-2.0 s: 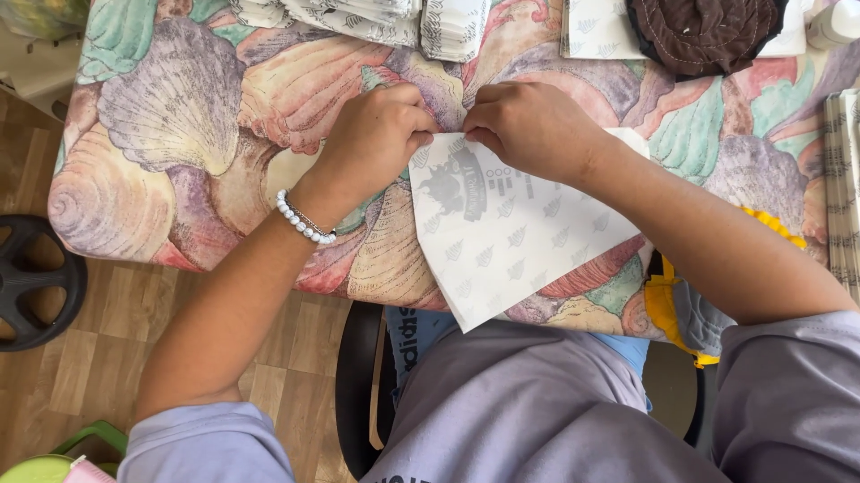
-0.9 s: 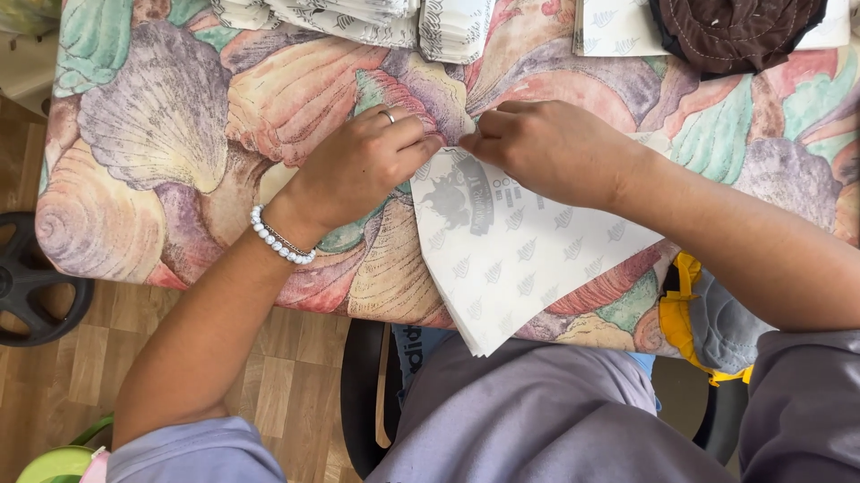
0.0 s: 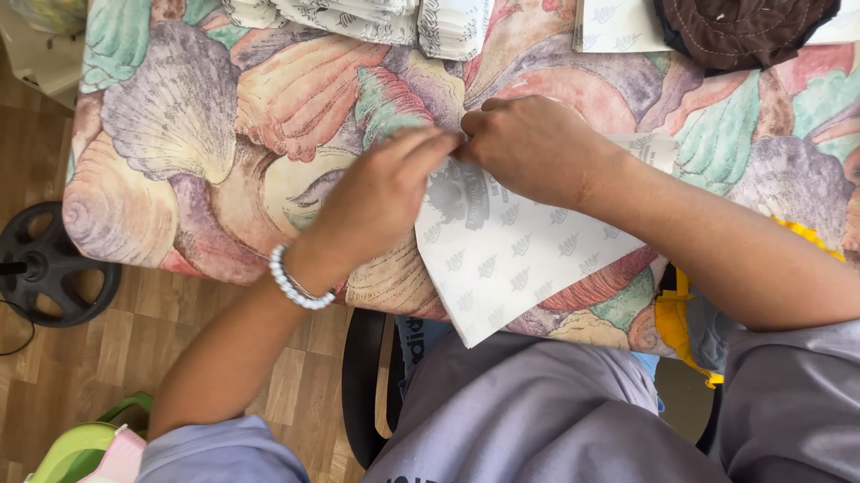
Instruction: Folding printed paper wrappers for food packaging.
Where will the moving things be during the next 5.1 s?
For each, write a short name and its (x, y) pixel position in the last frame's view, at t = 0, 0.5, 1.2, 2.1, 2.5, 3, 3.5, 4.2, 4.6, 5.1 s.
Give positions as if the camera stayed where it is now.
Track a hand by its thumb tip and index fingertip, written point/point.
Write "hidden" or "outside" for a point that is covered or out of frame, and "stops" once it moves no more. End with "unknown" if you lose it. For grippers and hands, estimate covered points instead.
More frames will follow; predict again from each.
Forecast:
left hand: (424, 165)/(454, 138) (462, 199)/(459, 142) (475, 217)/(462, 145) (490, 208)/(501, 139) (488, 208)/(496, 142) (502, 204)/(515, 144) (533, 196)/(538, 142) (478, 201)/(470, 147) (491, 202)/(493, 151) (495, 202)/(494, 151)
right hand: (488, 139)/(484, 159) (589, 122)/(541, 131) (644, 138)/(582, 129) (622, 149)/(538, 141) (615, 151)/(536, 141) (643, 152)/(614, 134) (653, 146)/(606, 132) (643, 166)/(620, 143) (532, 172)/(514, 152) (618, 160)/(586, 161)

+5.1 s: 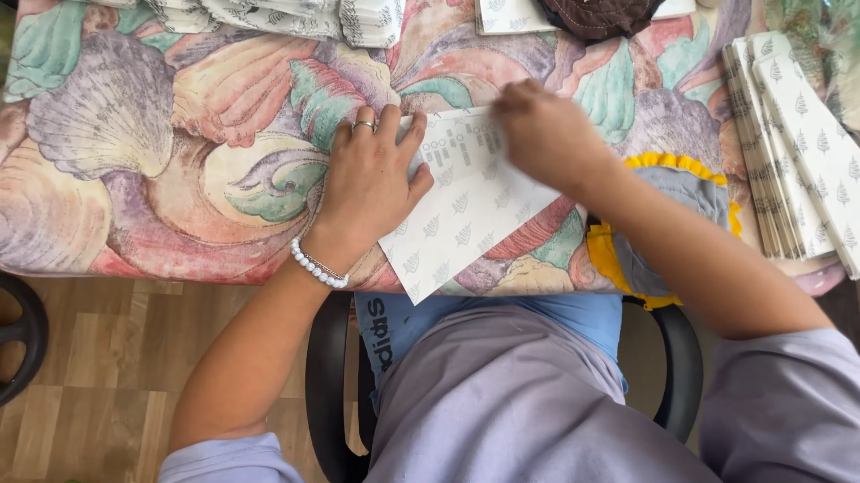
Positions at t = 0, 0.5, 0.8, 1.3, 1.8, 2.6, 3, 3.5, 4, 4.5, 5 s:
white printed paper wrappers: (460, 190) (466, 186) (462, 187) outside (502, 31) (505, 112) (517, 126) stops
left hand: (426, 163)/(418, 117) (426, 150)/(420, 115) (473, 136)/(472, 97) outside (328, 33)/outside (401, 95)/(404, 93) (415, 160)/(418, 147) (401, 177)/(417, 171) (404, 172)/(414, 170) (389, 176)/(410, 177) (399, 178)/(413, 176)
right hand: (527, 119)/(503, 127) (550, 113)/(549, 122) (549, 112)/(546, 114) (556, 45)/outside (585, 39)/outside (470, 104)/(470, 85) (471, 206)/(452, 183) (467, 189)/(452, 176) (472, 178)/(449, 170) (489, 179)/(472, 175) (519, 180)/(504, 171)

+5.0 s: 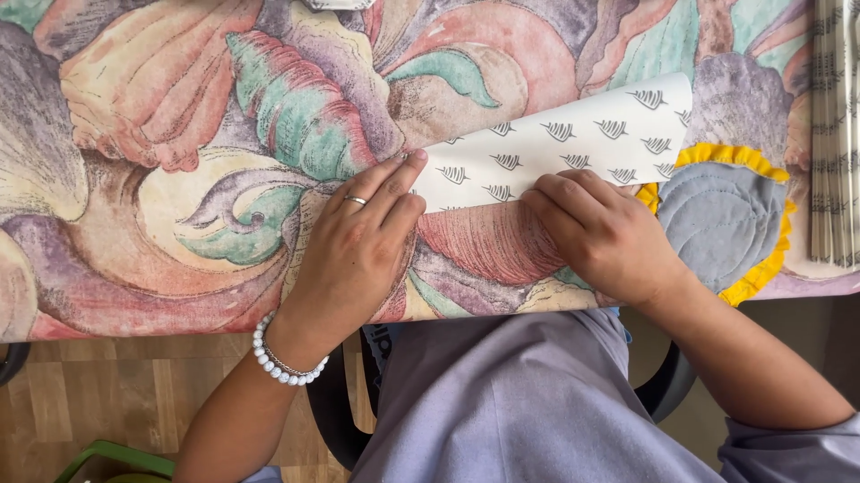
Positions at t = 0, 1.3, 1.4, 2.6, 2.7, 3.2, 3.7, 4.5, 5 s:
white printed paper wrappers: (548, 149) (542, 154) (543, 150) (545, 156) (547, 158) (549, 153) (580, 182) outside outside
left hand: (400, 216)/(418, 212) (412, 212)/(428, 198) (413, 212)/(433, 197) (469, 203)/(478, 203) (461, 202)/(480, 201) (459, 186)/(489, 159) (499, 164)/(483, 165) (662, 67)/(575, 80) outside
right hand: (549, 206)/(529, 191) (570, 185)/(545, 156) (504, 179)/(472, 143) (639, 184)/(620, 181) (633, 188)/(620, 184) (500, 134)/(506, 116) (597, 154)/(620, 143) outside outside

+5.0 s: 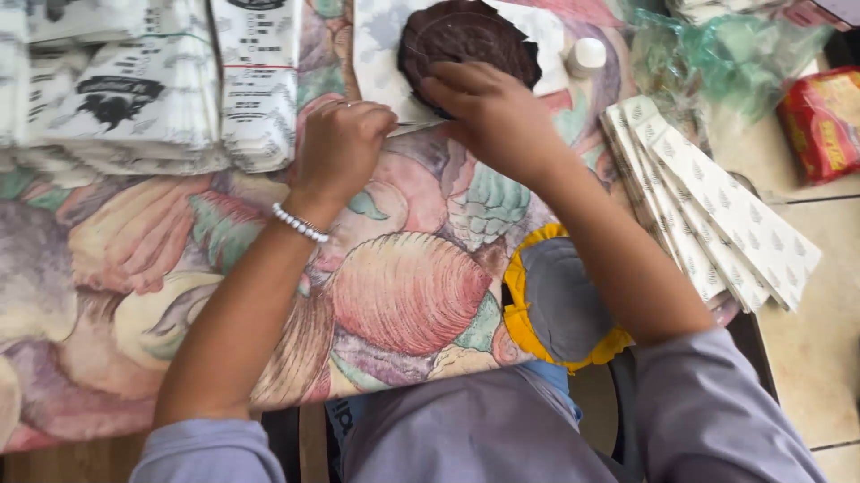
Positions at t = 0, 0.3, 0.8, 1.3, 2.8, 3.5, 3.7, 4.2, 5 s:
white printed paper wrappers: (383, 67) (382, 57) (400, 73) (385, 84) (402, 60) (313, 124) (297, 174) (343, 200) (363, 199)
round brown quilted pot holder: (468, 54) (468, 54) (468, 54) (468, 54) hidden (477, 85) (468, 108) (458, 153) (458, 153)
left hand: (387, 119)/(396, 133) (389, 114)/(362, 72) (394, 137)/(380, 84) (396, 118)/(391, 116) (323, 46)/(378, 77) (198, 125)/(207, 115) (182, 209)/(195, 233) (227, 251)/(213, 227) (267, 249)/(263, 216)
right hand: (437, 131)/(424, 83) (415, 107)/(411, 112) (432, 84)/(441, 74) (414, 118)/(396, 61) (408, 74)/(413, 39) (446, 90)/(448, 31) (479, 145)/(434, 46) (442, 182)/(458, 118) (460, 184)/(472, 122)

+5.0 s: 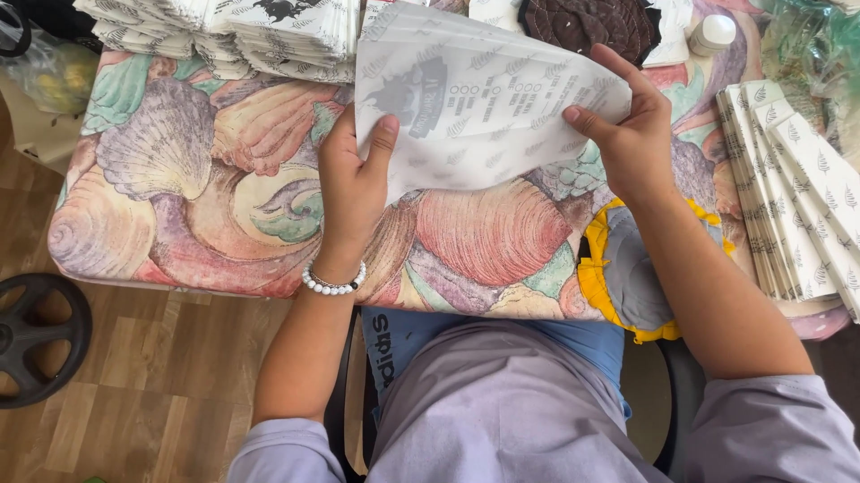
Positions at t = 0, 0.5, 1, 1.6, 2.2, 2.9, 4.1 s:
left hand: (391, 115)/(390, 93) (404, 129)/(394, 120) (399, 121)/(377, 97) (375, 123)/(378, 119) (378, 123)/(373, 109) (388, 101)/(390, 110) (370, 113)/(380, 105)
right hand: (565, 113)/(591, 53) (560, 118)/(601, 49) (553, 124)/(595, 48) (567, 114)/(618, 41) (559, 115)/(614, 42) (571, 111)/(607, 51) (558, 113)/(587, 60)

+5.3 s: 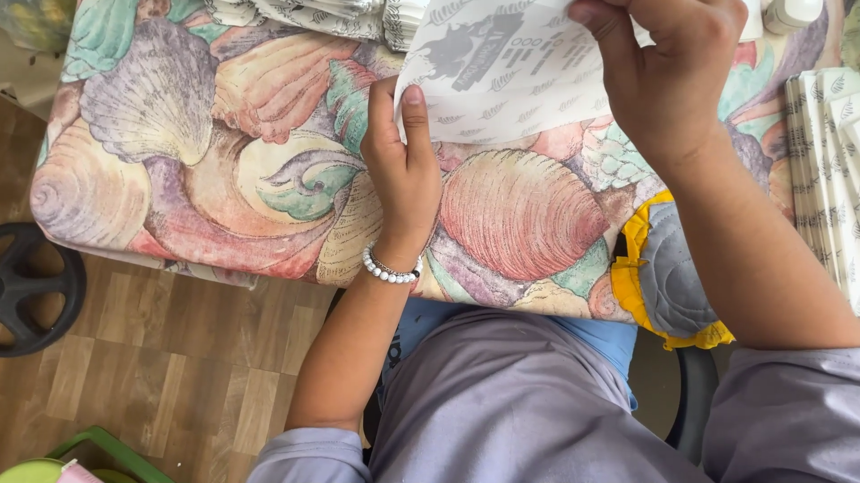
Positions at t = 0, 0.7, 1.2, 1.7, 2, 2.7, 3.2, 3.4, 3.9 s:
white printed paper wrappers: (511, 67) (493, 184) (487, 181) (487, 179) (488, 176) (495, 180) stops
left hand: (409, 94)/(420, 84) (414, 93)/(416, 69) (414, 107)/(415, 104) (403, 98)/(409, 102) (407, 95)/(411, 101) (420, 129)/(438, 98) (433, 150)/(441, 101) (433, 147)/(440, 100) (439, 152)/(459, 99)
right hand: outside/(593, 8) (485, 95)/(479, 105) (474, 105)/(475, 103) (492, 110)/(451, 100) (487, 108)/(446, 106) (477, 113)/(443, 114) (589, 98)/(531, 94) (594, 93)/(541, 93) (572, 118)/(544, 106)

